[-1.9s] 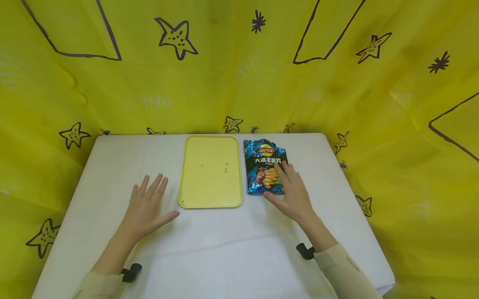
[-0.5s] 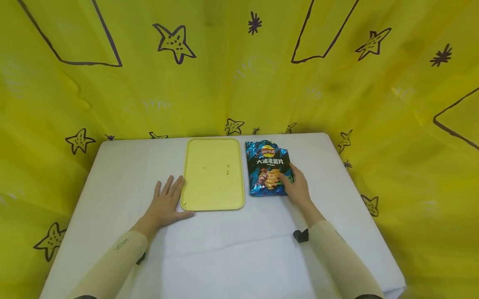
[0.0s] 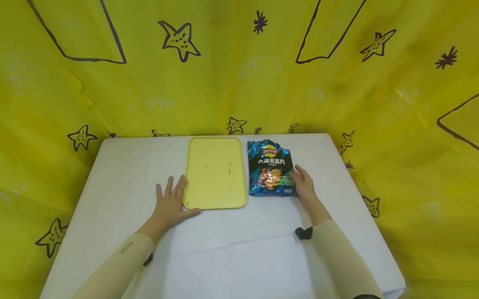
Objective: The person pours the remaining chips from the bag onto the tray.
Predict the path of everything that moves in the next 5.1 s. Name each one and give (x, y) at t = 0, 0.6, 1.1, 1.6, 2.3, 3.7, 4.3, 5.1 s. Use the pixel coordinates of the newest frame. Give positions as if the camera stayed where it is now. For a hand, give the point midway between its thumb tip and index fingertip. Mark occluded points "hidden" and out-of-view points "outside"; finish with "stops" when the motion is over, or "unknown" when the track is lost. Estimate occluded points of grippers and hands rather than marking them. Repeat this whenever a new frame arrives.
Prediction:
blue potato chip bag: (271, 169) (272, 170) (272, 170) (273, 171) (276, 169) (259, 161) (255, 164) (247, 165)
right hand: (298, 169) (298, 169) (298, 168) (299, 169) (300, 168) (286, 154) (277, 150) (263, 149)

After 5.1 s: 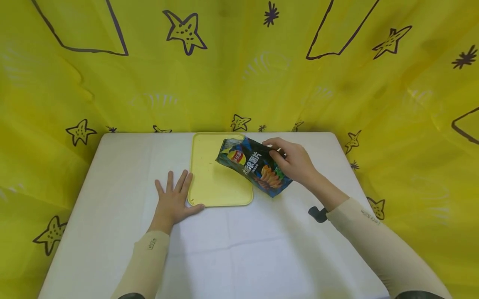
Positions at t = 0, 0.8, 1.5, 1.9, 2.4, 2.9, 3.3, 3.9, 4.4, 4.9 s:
right hand: (271, 149) (266, 145) (262, 143) (260, 143) (259, 144) (262, 144) (261, 145) (257, 146) (257, 148) (257, 150)

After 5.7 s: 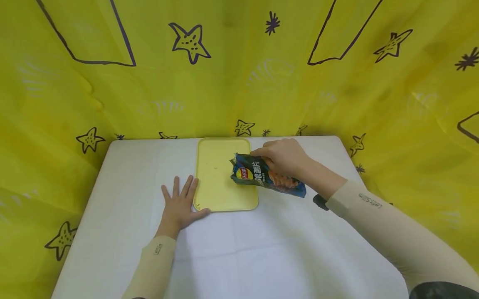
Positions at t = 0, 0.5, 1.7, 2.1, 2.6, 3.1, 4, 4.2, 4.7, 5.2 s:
blue potato chip bag: (266, 174) (261, 173) (263, 174) (264, 175) (260, 171) (261, 173) (260, 172) (262, 173) (255, 170) (260, 173)
right hand: (261, 155) (259, 157) (258, 156) (257, 155) (256, 155) (255, 155) stops

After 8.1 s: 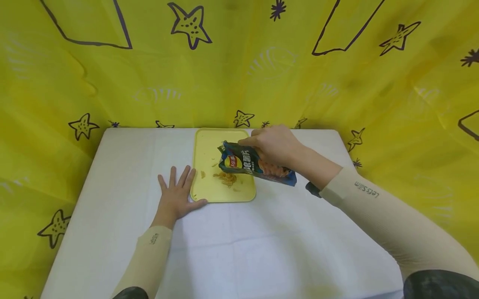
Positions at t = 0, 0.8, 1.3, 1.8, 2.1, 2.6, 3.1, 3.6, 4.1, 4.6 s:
right hand: (252, 145) (251, 145) (247, 144) (246, 145) (245, 143) (243, 146) stops

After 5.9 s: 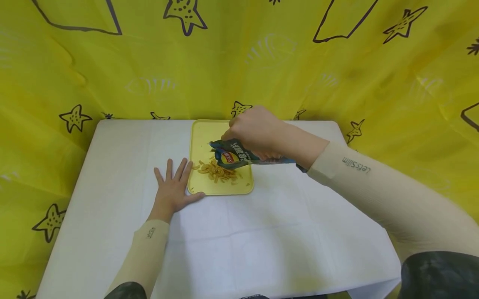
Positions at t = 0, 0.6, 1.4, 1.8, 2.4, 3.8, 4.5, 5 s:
blue potato chip bag: (242, 154) (229, 158) (226, 154) (231, 154) (230, 155) (250, 148) (274, 153) (288, 159)
right hand: (238, 140) (220, 145) (219, 142) (224, 141) (221, 142) (237, 128) (310, 148) (317, 159)

